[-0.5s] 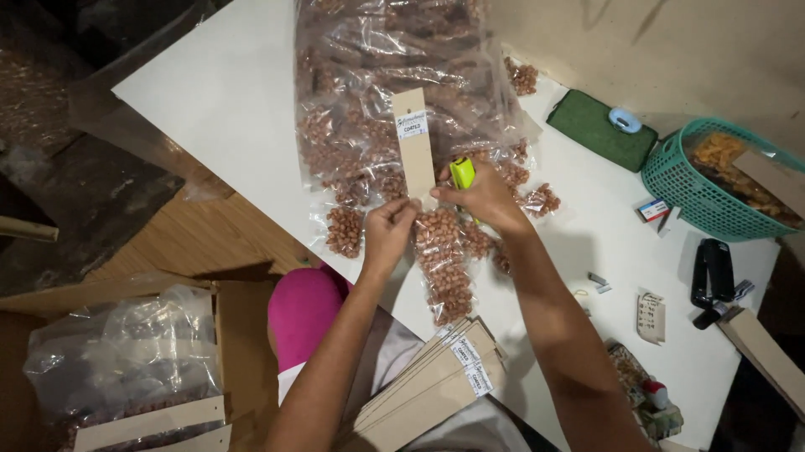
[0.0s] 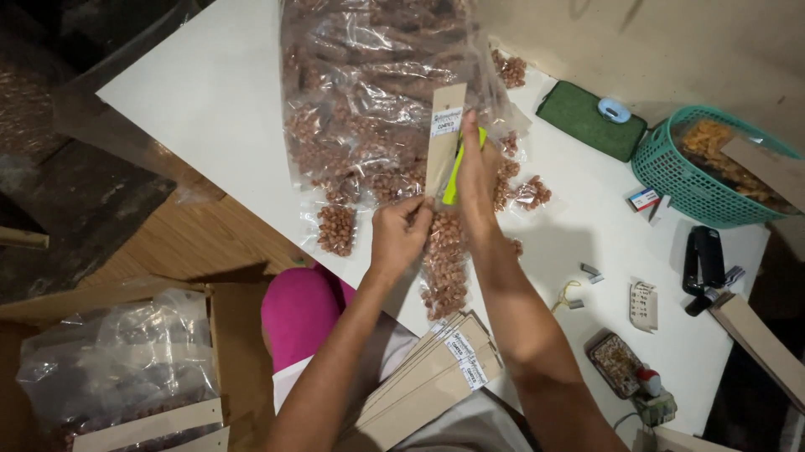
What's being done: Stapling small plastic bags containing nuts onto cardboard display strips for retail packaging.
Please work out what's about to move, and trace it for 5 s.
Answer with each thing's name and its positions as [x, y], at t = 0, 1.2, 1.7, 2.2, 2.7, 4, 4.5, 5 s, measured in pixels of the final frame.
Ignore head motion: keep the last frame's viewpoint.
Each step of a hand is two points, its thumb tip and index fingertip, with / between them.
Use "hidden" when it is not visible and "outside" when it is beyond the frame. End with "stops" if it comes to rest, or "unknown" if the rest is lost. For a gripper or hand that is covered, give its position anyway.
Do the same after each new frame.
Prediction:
lime green stapler: [460, 168] [520, 202] [451, 157] [446, 150] [432, 150] [440, 150] [438, 138] [494, 133]
labeled cardboard strip with nut bags: [440, 195] [401, 199] [412, 201] [422, 205] [420, 205] [405, 205] [426, 211] [409, 207]
small bag of nuts: [532, 193] [532, 193] [532, 193] [532, 193] [532, 193] [399, 199] [422, 205] [410, 192]
small bag of nuts: [502, 193] [495, 191] [414, 209] [424, 211] [424, 212] [409, 228] [428, 233] [419, 222]
left hand: [432, 207]/[437, 205] [393, 192]/[393, 190] [396, 196]/[402, 186] [407, 192]/[415, 195] [398, 194]/[408, 196] [388, 180]/[391, 176] [413, 181]/[419, 177] [388, 177]/[393, 178]
right hand: [462, 114]/[457, 134] [500, 205]/[512, 200] [427, 184]/[430, 148] [453, 98]/[440, 125] [431, 100]/[432, 128] [411, 169]/[415, 143] [439, 79]/[430, 113] [467, 126]/[491, 128]

